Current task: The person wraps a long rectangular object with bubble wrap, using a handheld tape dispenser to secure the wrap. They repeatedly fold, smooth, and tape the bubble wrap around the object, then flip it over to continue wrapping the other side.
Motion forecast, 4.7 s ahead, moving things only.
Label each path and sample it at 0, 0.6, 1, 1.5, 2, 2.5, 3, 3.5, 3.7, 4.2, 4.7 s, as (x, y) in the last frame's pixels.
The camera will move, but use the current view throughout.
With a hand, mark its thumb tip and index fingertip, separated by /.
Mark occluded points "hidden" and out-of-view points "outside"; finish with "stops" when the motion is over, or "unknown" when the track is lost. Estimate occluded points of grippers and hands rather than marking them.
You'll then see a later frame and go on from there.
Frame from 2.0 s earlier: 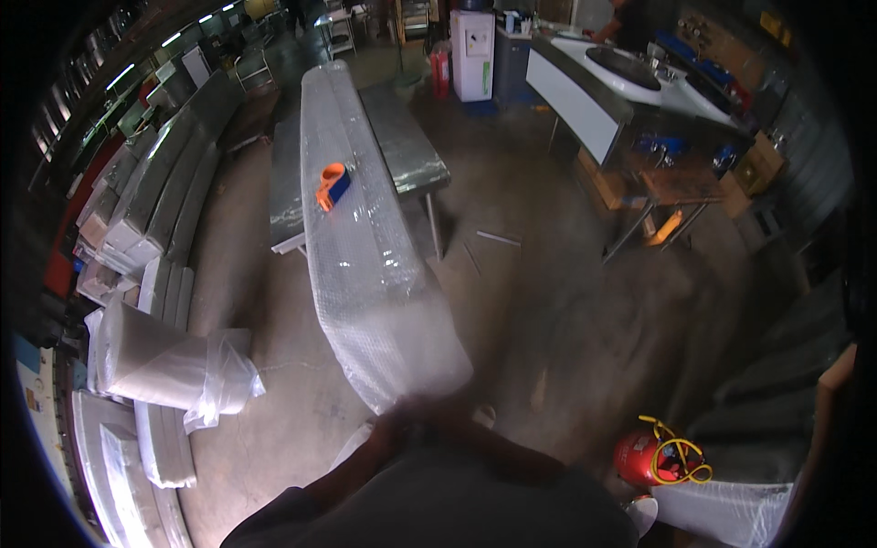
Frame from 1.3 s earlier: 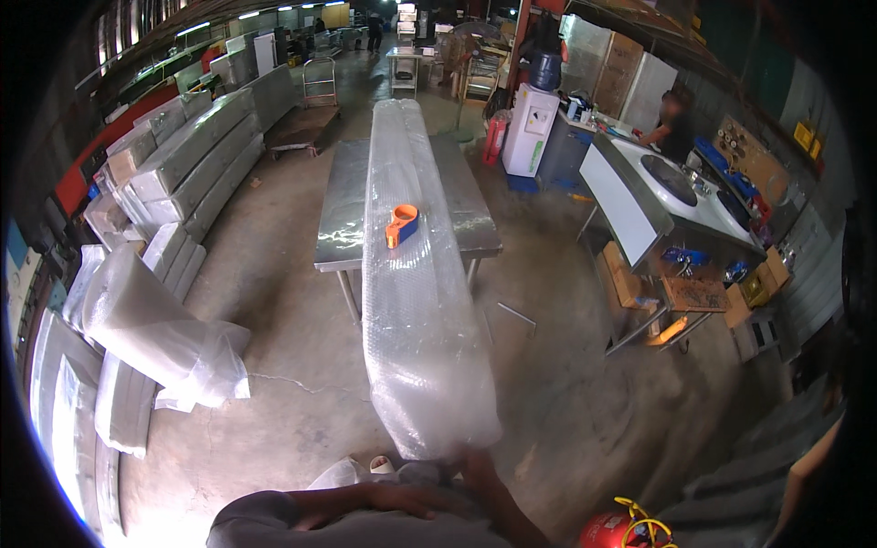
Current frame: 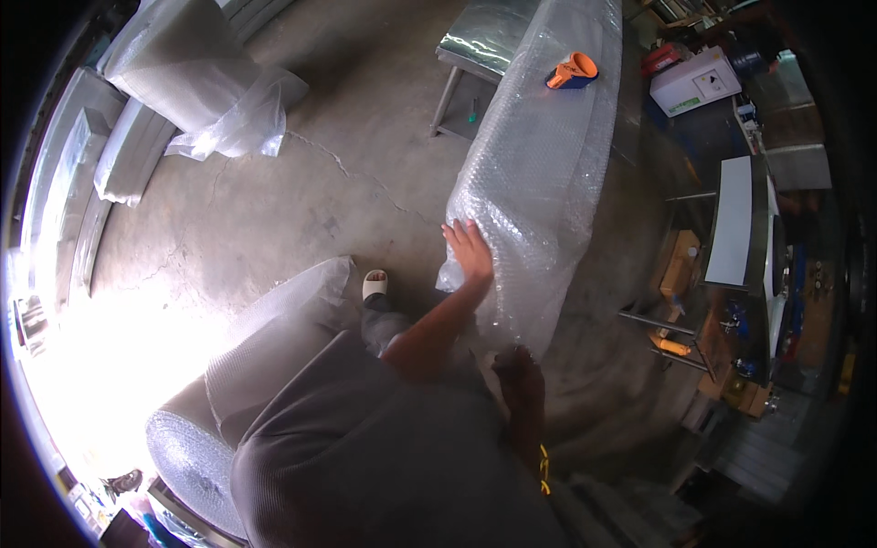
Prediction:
bubble wrap covering a long box: (534, 171) (537, 169) (522, 187) (565, 238) (560, 273) (536, 220) (524, 194) (533, 207) (533, 203) (528, 203) (528, 220)
left hand: (470, 221)/(452, 218) (442, 269)/(447, 257) (435, 266)/(439, 254) (472, 322)/(513, 334) (465, 313)/(498, 324) (381, 235)/(394, 224) (425, 213)/(439, 206) (428, 228)/(441, 204) (434, 232)/(448, 210) (439, 229)/(460, 218) (459, 252)/(515, 288)
right hand: (518, 352)/(509, 346) (518, 352)/(509, 346) (474, 342)/(461, 340) (477, 334)/(468, 328) (558, 313)/(562, 305) (544, 257)/(554, 245) (534, 224)/(551, 234) (519, 238)/(533, 238) (513, 233)/(532, 238) (488, 246)/(504, 241) (485, 243)/(505, 233)

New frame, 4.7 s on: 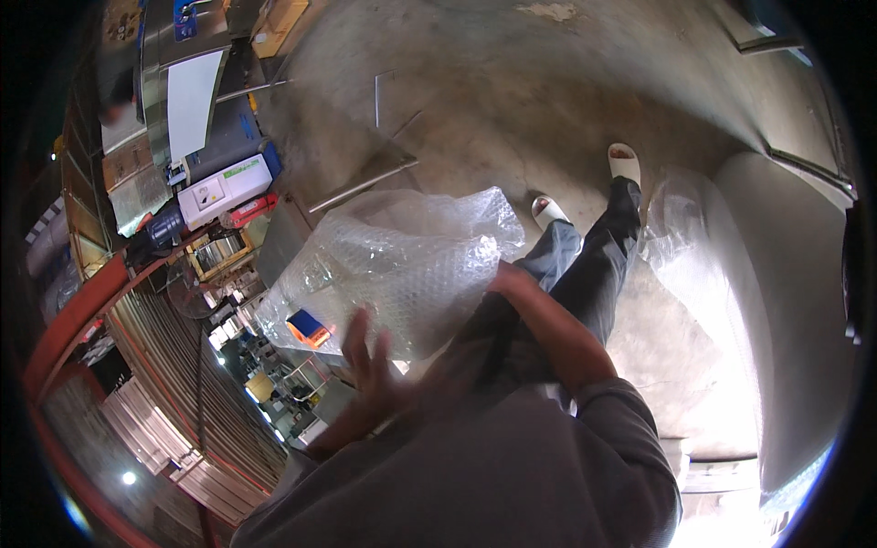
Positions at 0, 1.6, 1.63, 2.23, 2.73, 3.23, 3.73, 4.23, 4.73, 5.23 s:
bubble wrap covering a long box: (384, 271) (350, 275) (349, 276) (335, 283) (341, 281) (331, 290) (335, 293) (335, 299) (329, 304) (325, 301)
left hand: (447, 363)/(395, 323) (445, 292)/(430, 276) (443, 291)/(428, 277) (437, 308)/(421, 259) (450, 295)/(432, 252) (449, 297)/(424, 251) (422, 277)/(414, 274) (427, 287)/(407, 268) (437, 281)/(407, 254) (359, 268)/(361, 244)
right hand: (445, 271)/(423, 253) (451, 284)/(447, 258) (453, 285)/(449, 258) (473, 256)/(472, 237) (497, 212)/(502, 213) (446, 258)/(457, 246) (456, 252)/(473, 260) (462, 240)/(482, 214) (406, 285)/(424, 284) (399, 293)/(400, 280)

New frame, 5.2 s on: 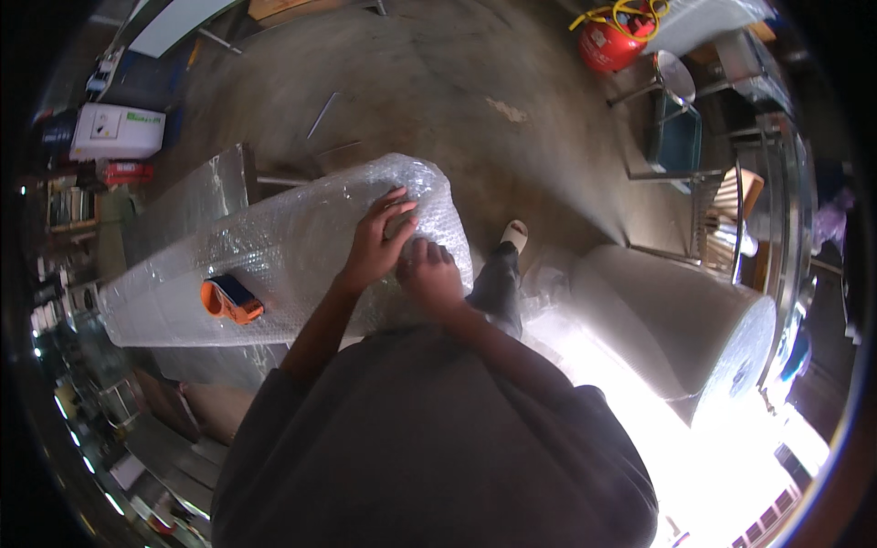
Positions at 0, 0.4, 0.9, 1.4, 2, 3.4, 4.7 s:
orange and blue tape dispenser: (232, 299) (232, 299) (232, 299) (232, 299) (232, 299) (442, 235) (315, 257)
bubble wrap covering a long box: (315, 253) (316, 247) (311, 261) (278, 275) (253, 278) (290, 273) (305, 262)
left hand: (412, 218)/(410, 202) (420, 225)/(400, 230) (411, 243)/(396, 241) (416, 237)/(407, 244) (416, 231)/(411, 241) (381, 269)/(361, 321) (361, 203)/(373, 251)
right hand: (405, 264)/(414, 251) (403, 285)/(405, 259) (417, 252)/(417, 193) (404, 217)/(386, 183) (241, 266)/(207, 281) (439, 233)/(408, 244) (314, 252)/(285, 263)

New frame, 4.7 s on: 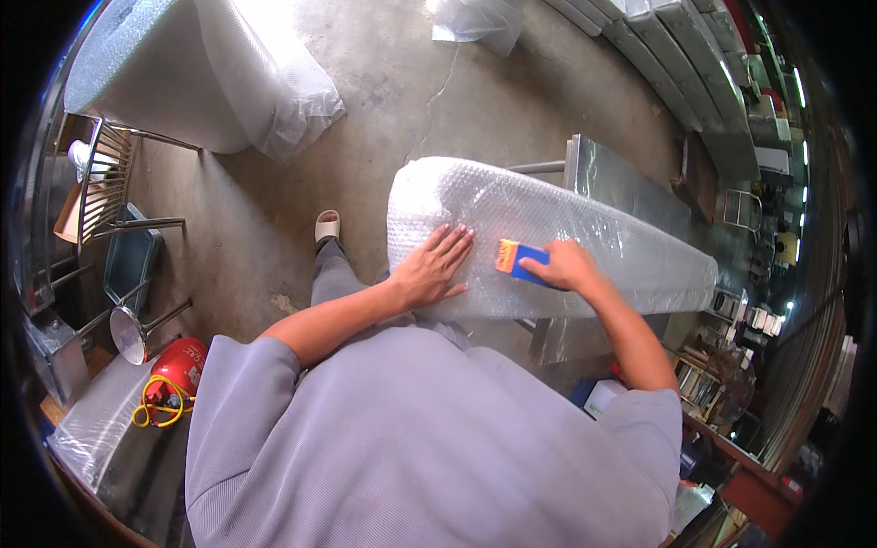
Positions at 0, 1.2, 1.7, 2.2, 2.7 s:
orange and blue tape dispenser: (523, 260) (455, 236) (453, 231) (516, 239) (523, 233)
left hand: (468, 288)/(472, 243) (410, 214)/(426, 212) (383, 207)/(389, 210) (424, 231)/(412, 200) (454, 269)/(464, 218)
right hand: (523, 266)/(549, 264) (463, 247)/(483, 232) (456, 236)/(489, 227) (515, 241)/(542, 241) (530, 232)/(543, 223)

